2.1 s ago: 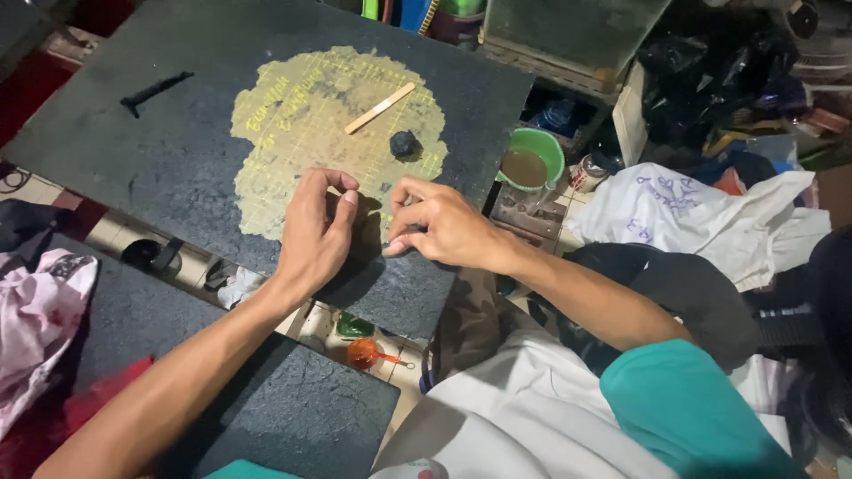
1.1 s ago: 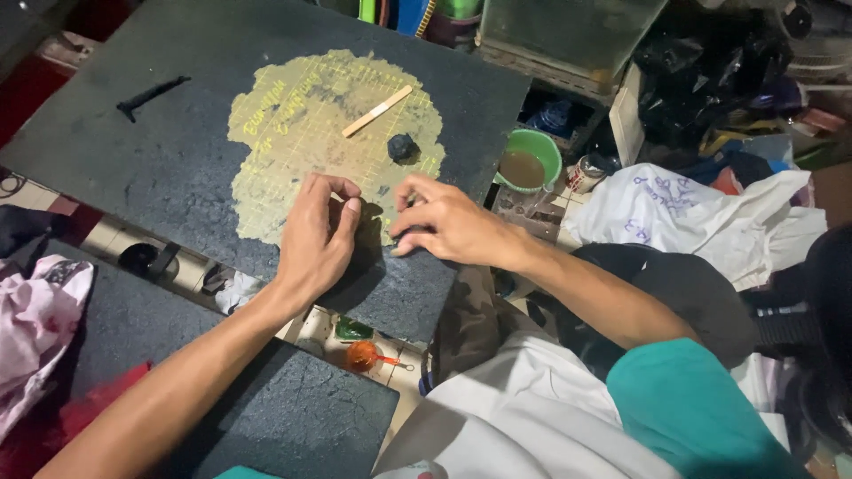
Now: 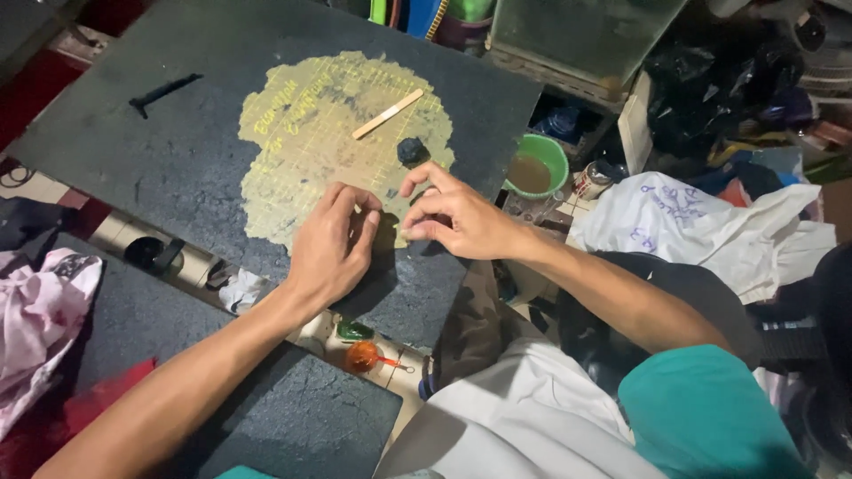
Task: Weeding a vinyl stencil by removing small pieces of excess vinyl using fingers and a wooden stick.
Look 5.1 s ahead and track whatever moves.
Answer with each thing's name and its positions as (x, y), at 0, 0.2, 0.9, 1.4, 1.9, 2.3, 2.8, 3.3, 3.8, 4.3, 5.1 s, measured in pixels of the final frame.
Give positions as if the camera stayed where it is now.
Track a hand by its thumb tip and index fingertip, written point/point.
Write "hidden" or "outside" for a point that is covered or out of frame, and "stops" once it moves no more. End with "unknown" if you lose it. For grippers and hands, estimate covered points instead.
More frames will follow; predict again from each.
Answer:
ball of black vinyl scraps: (411, 152) (411, 152) (411, 152) (411, 152) (411, 152) (407, 149) (419, 76) (414, 55) (401, 32) (349, 42) hidden
left hand: (371, 211)/(376, 208) (369, 209)/(374, 206) (393, 236)/(396, 231) (358, 202)/(363, 199) (335, 180)/(343, 180) (339, 181)/(348, 182) (344, 183)/(352, 182) (438, 90)/(407, 46) (430, 45)/(411, 18) (358, 46)/(357, 35) (336, 52)/(343, 44)
right hand: (409, 235)/(409, 235) (408, 237)/(400, 237) (444, 210)/(441, 221) (449, 129)/(426, 136) (424, 133)/(399, 132) (409, 168)/(392, 135) (416, 83)/(404, 74) (416, 56)/(435, 70) outside/(414, 39) (434, 69)/(425, 70) (361, 47)/(364, 50)

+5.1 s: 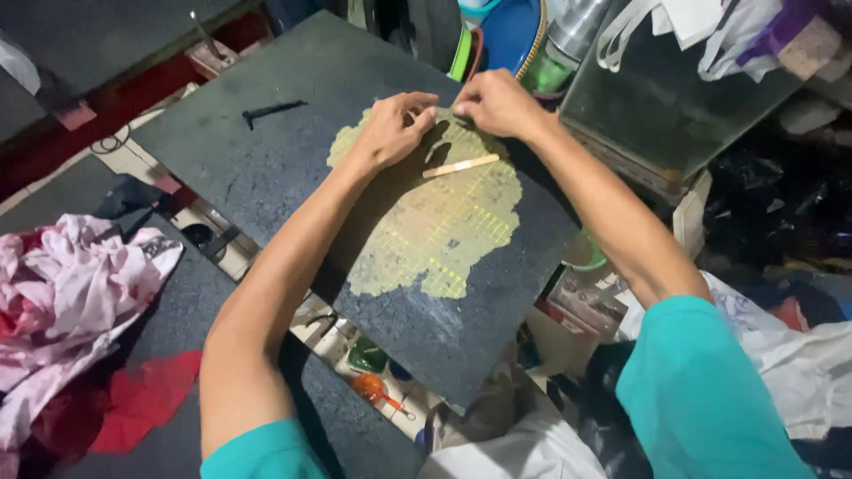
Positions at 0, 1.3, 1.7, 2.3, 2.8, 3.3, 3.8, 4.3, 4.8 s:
left hand: (432, 111)/(439, 104) (462, 114)/(463, 107) (455, 114)/(460, 112) (463, 105)/(461, 105) (453, 91)/(461, 84) (458, 115)/(459, 105) (467, 114)/(461, 112) (465, 106)/(456, 106) (459, 67)/(464, 79)
right hand: (454, 110)/(454, 112) (476, 85)/(472, 87) (487, 71)/(482, 71) (453, 117)/(463, 110) (457, 107)/(469, 118) (464, 100)/(475, 118) (476, 70)/(476, 92) (453, 119)/(468, 109) (461, 100)/(469, 116)

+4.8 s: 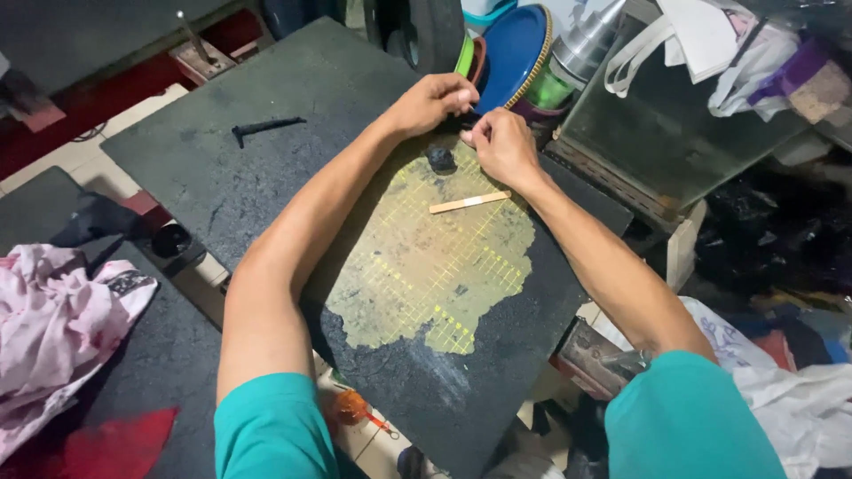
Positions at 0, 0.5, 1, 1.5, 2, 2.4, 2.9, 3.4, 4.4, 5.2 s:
left hand: (472, 95)/(476, 107) (450, 130)/(458, 133) (445, 124)/(448, 128) (443, 123)/(448, 125) (451, 90)/(448, 98) (451, 92)/(447, 101) (459, 128)/(460, 117) (450, 127)/(453, 132) (470, 136)/(467, 121) (473, 136)/(469, 131)
right hand: (471, 128)/(479, 146) (467, 129)/(481, 142) (468, 125)/(482, 136) (460, 132)/(472, 140) (467, 118)/(476, 139) (451, 131)/(464, 140) (459, 122)/(468, 134) (457, 141)/(462, 134) (482, 127)/(485, 135) (477, 110)/(479, 107)

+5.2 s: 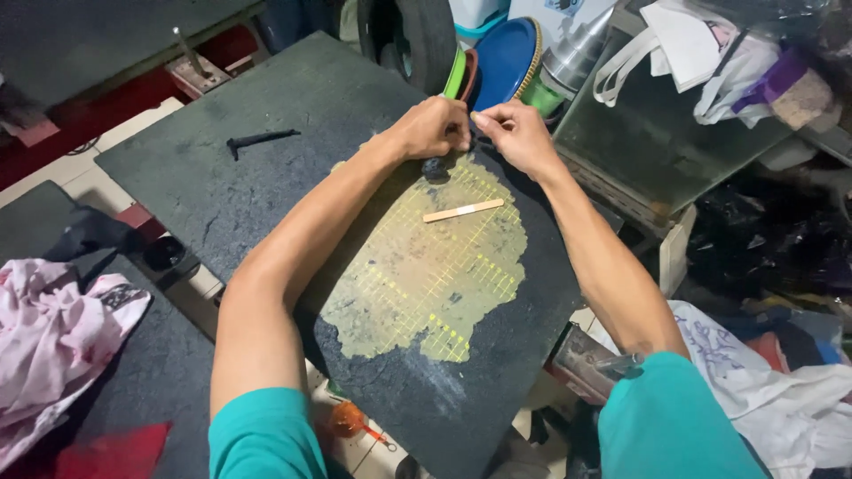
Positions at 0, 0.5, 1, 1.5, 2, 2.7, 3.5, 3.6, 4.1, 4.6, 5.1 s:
ball of black vinyl scraps: (434, 169) (434, 169) (434, 169) (434, 169) (434, 169) (434, 169) (434, 169) (434, 169) (434, 169) (437, 159) (486, 108)
left hand: (469, 145)/(465, 141) (469, 144)/(464, 138) (465, 143)/(458, 140) (471, 146)/(463, 142) (456, 112)/(455, 111) (447, 91)/(443, 95) (461, 116)/(458, 116) (454, 144)/(455, 138) (441, 169)/(443, 147) (437, 156)/(441, 138) (480, 97)/(482, 91)
right hand: (472, 120)/(474, 118) (476, 142)/(463, 151) (466, 147)/(464, 152) (485, 127)/(484, 136) (473, 150)/(476, 129) (465, 137)/(478, 149) (464, 126)/(463, 133) (460, 134)/(457, 131) (442, 179)/(445, 158) (437, 163)/(438, 148) (492, 114)/(492, 96)

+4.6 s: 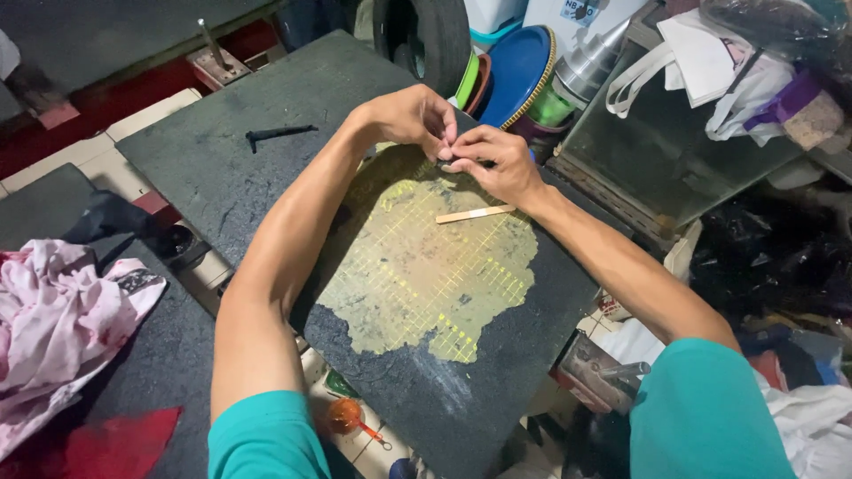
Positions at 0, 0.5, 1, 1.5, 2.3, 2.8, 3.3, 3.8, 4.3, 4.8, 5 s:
ball of black vinyl scraps: (449, 160) (502, 111) (521, 106) (526, 97) (525, 91) (558, 128) (565, 153) (572, 178) (579, 202) (580, 194) (578, 187)
left hand: (449, 157)/(454, 138) (497, 100)/(498, 94) (507, 95)/(517, 86) (512, 91)/(517, 74) (522, 106)/(527, 83) (547, 136)/(568, 127) (530, 133)/(529, 151) (548, 216)/(565, 208) (590, 225)/(601, 201) (583, 206)/(601, 185) (583, 200)/(599, 176)
right hand: (449, 164)/(450, 148) (508, 117)/(509, 99) (532, 98)/(529, 90) (531, 97)/(537, 92) (546, 100)/(537, 101) (557, 145)/(562, 123) (566, 223)/(551, 232) (573, 237)/(585, 217) (591, 204)/(601, 193) (613, 195)/(616, 184) (621, 197)/(625, 175)

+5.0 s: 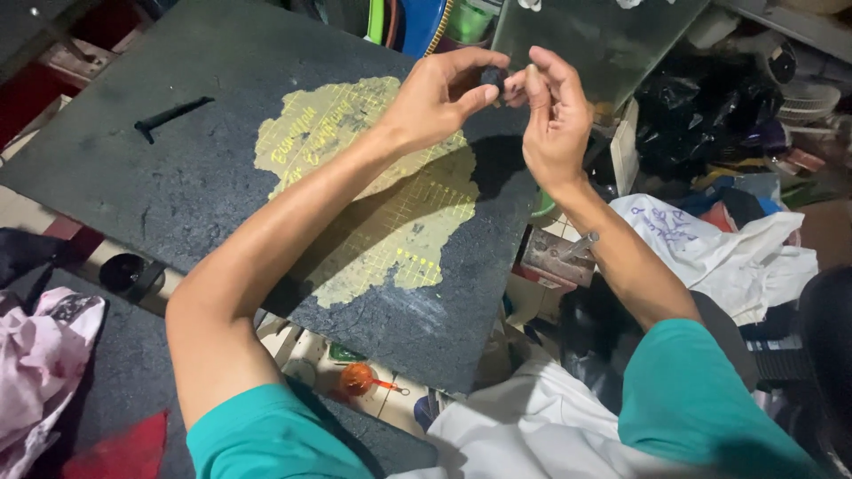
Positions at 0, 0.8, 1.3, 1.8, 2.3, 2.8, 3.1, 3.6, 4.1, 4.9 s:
ball of black vinyl scraps: (491, 80) (460, 65) (364, 116) (343, 100) (356, 95) (327, 72) (312, 65) (331, 73) (348, 87) (325, 89)
flat wooden stick: (402, 143) (402, 143) (402, 143) (402, 143) (402, 143) (402, 143) (402, 143) (402, 143) (402, 143) (376, 119)
left hand: (498, 91)/(509, 62) (470, 76)/(493, 65) (370, 120)/(375, 116) (348, 109)/(356, 80) (362, 98)/(367, 78) (327, 70)/(332, 58) (302, 58)/(313, 46) (352, 85)/(342, 59) (353, 90)/(361, 68) (317, 72)/(332, 69)
right hand: (533, 76)/(531, 51) (609, 71)/(512, 53) (471, 186)/(453, 174) (382, 84)/(373, 82) (397, 81)/(390, 79) (375, 107)/(363, 101) (367, 98)/(375, 110) (356, 71)/(352, 86) (367, 90)/(372, 111) (388, 111)/(366, 115)

